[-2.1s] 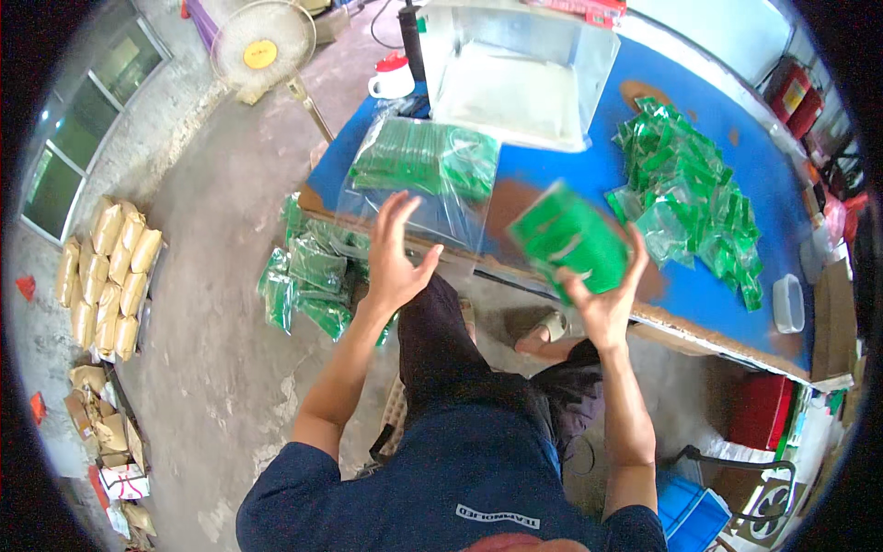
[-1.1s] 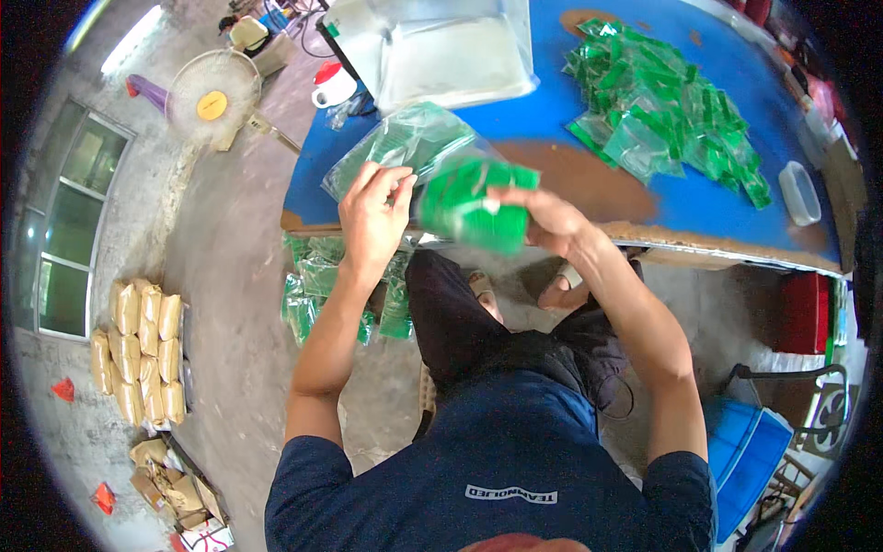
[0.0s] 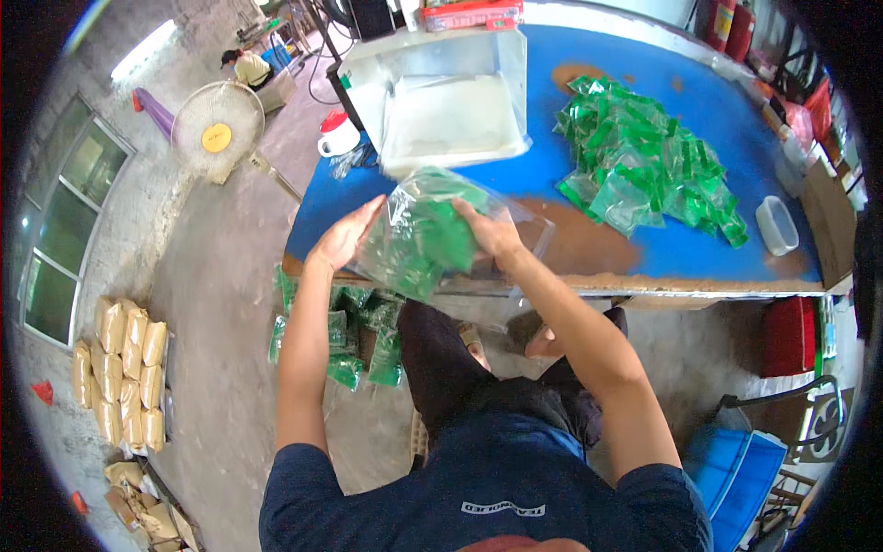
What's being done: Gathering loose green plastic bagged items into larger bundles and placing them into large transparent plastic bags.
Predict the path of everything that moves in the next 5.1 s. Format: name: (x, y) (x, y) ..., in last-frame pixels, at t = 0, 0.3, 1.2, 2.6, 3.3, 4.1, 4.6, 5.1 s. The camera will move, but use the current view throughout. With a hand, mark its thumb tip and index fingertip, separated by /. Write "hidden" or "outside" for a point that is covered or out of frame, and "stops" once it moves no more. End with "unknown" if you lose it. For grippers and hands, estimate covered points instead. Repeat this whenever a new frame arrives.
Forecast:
large clear plastic bag of green packets: (428, 232) (432, 238) (452, 237) (473, 233) (462, 229) (456, 237) (471, 235) (472, 239)
thick stack of green packets: (447, 232) (447, 261) (465, 254) hidden hidden hidden hidden hidden
thin adhesive backing strip: hidden hidden hidden hidden (485, 327) (499, 325) (500, 327) (681, 417)
left hand: (367, 209)/(384, 200) (370, 213)/(390, 201) (398, 259)/(396, 219) (431, 255)/(427, 201) (414, 325)/(387, 300) (400, 346)/(404, 341) (385, 228)/(368, 213) (417, 215)/(394, 191)
right hand: (454, 206)/(472, 205) (466, 215)/(487, 205) (477, 254)/(498, 225) (459, 293)/(460, 284) (434, 289)/(421, 266) (422, 338)/(419, 326) (427, 352)/(430, 342) (700, 430)/(692, 434)

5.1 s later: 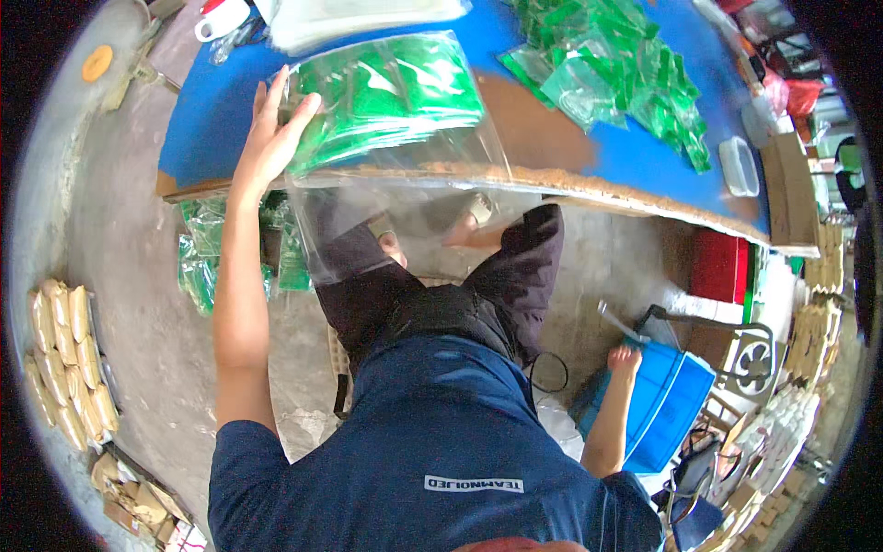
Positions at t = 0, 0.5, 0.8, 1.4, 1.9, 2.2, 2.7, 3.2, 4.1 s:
large clear plastic bag of green packets: (389, 117) (421, 105) (398, 111) (379, 33) (397, 48) (396, 76) (375, 106) (384, 140) (392, 184)
left hand: (315, 91)/(288, 66) (345, 122)/(360, 89) (297, 211)/(318, 191) outside (219, 18)/(244, 10) (229, 35)/(248, 32) (226, 118)/(244, 126) (271, 143)/(280, 168) (333, 180)/(303, 186)
right hand: (640, 343)/(632, 346) (581, 188)/(581, 179) (522, 182)/(513, 165) outside outside (557, 5)/(551, 10) (503, 68)/(503, 92) (487, 129)/(491, 159) (432, 112)/(488, 63)

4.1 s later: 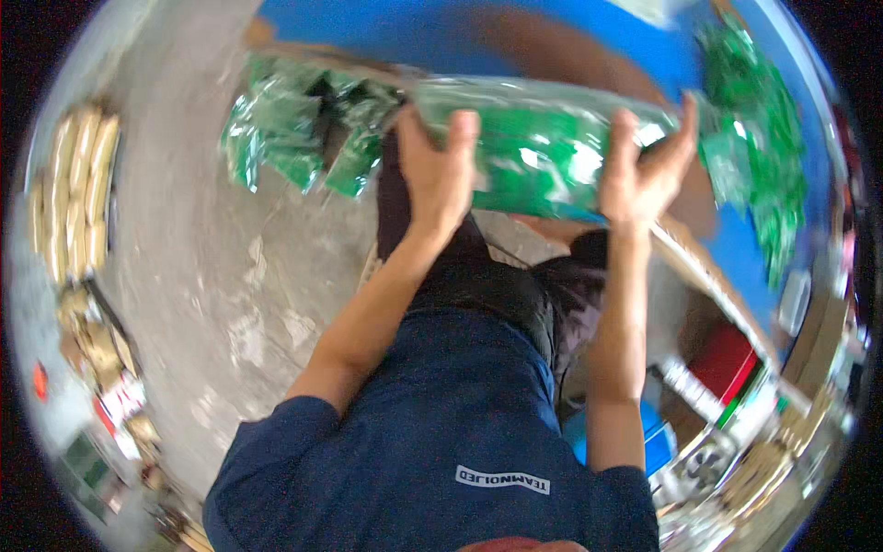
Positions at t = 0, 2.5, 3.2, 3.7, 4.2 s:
bunch of green and clear packets: hidden hidden (642, 150) (548, 137) (542, 151)
small green and clear packet: hidden hidden (716, 161) (646, 152) hidden
right hand: (621, 113)/(685, 101) (713, 132)/(756, 135) (607, 223)/(632, 176) (608, 191)/(628, 161) (644, 162)/(653, 142)

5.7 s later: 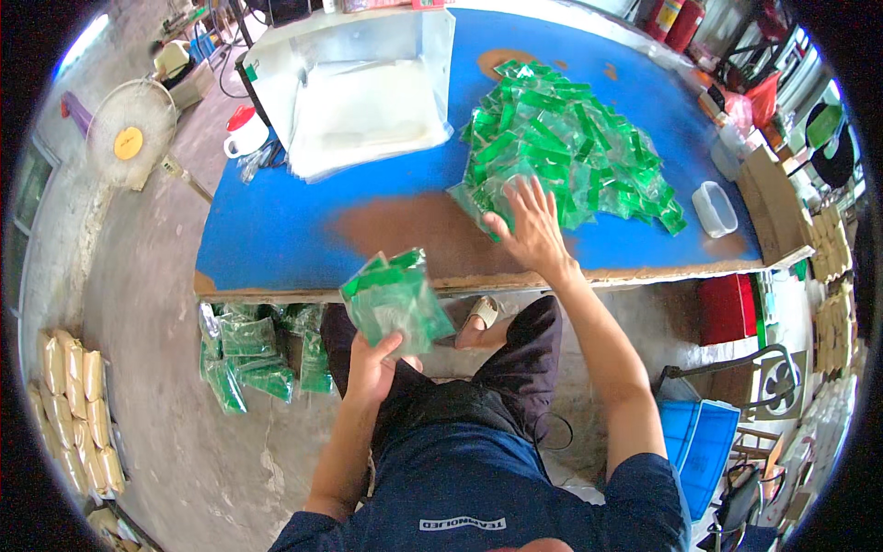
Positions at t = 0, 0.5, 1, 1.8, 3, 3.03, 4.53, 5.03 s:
bunch of green and clear packets: (395, 304) (407, 302) (391, 306) (401, 292) (381, 309) (378, 314) (383, 315) (392, 304)
small green and clear packet: hidden (520, 205) (520, 205) (520, 205) (492, 206) (486, 213) hidden hidden
left hand: (400, 335)/(396, 313) (415, 326)/(415, 311) (401, 332)/(404, 313) (402, 324)/(401, 305) (388, 340)/(392, 315) (382, 345)/(387, 318) (380, 332)/(389, 315) (388, 331)/(398, 314)
right hand: (483, 226)/(502, 194) (442, 276)/(440, 254) (464, 282)/(462, 287) (480, 234)/(509, 199) (450, 254)/(474, 218) (438, 273)/(459, 231) (466, 234)/(469, 214) (473, 232)/(496, 196)

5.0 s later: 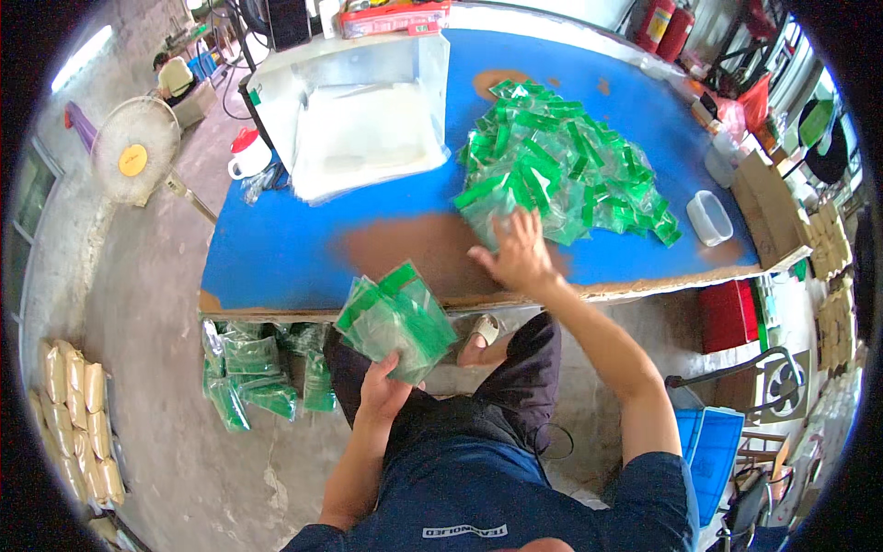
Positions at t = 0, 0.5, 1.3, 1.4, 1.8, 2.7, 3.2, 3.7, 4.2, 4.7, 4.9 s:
bunch of green and clear packets: (396, 322) (379, 329) (361, 345) (362, 346) (412, 316) (386, 320) (392, 320) (365, 314) (378, 313) stops
small green and clear packet: hidden (453, 251) (464, 279) (459, 276) hidden hidden hidden hidden hidden hidden hidden
small green and clear packet: hidden hidden hidden hidden hidden hidden (473, 213) (473, 213) (467, 194) (388, 259) hidden
left hand: (391, 348)/(402, 331) (375, 357)/(387, 332) (352, 372)/(367, 348) (354, 377)/(371, 343) (401, 354)/(410, 323) (387, 357)/(390, 331) (397, 361)/(401, 332) (365, 348)/(376, 326) (379, 357)/(380, 327) (372, 345)/(389, 322) (373, 348)/(384, 324)
right hand: (475, 250)/(497, 214) (440, 309)/(445, 277) (478, 330)/(466, 275) (474, 322)/(466, 285) (495, 171)/(514, 162) (473, 262)/(483, 229) (446, 303)/(434, 278) (421, 312)/(406, 287) (446, 201)/(460, 172) (434, 263)/(425, 270) (456, 215)/(458, 194)

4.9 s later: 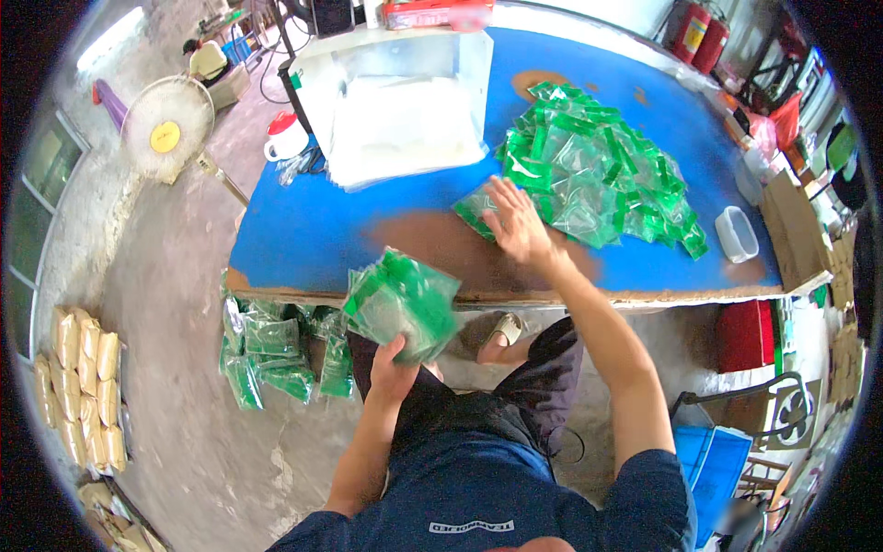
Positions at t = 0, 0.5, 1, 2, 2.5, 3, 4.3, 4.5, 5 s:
bunch of green and clear packets: (402, 304) (404, 308) (390, 331) (425, 328) (428, 325) (436, 259) (460, 220) (460, 228) (459, 242)
left hand: (396, 338)/(408, 316) (407, 350)/(407, 330) (385, 363)/(405, 338) (406, 364)/(424, 339) (408, 364)/(423, 333) (426, 302)/(444, 276) (468, 272)/(448, 228) (454, 272)/(413, 207) (458, 280)/(421, 208)
right hand: (486, 214)/(489, 195) (472, 192)/(487, 172) (485, 283)/(484, 279) (575, 210)/(557, 205) (586, 192)/(565, 175) (484, 242)/(482, 234) (460, 244)/(473, 218) (496, 251)/(515, 192) (469, 248)/(484, 216)

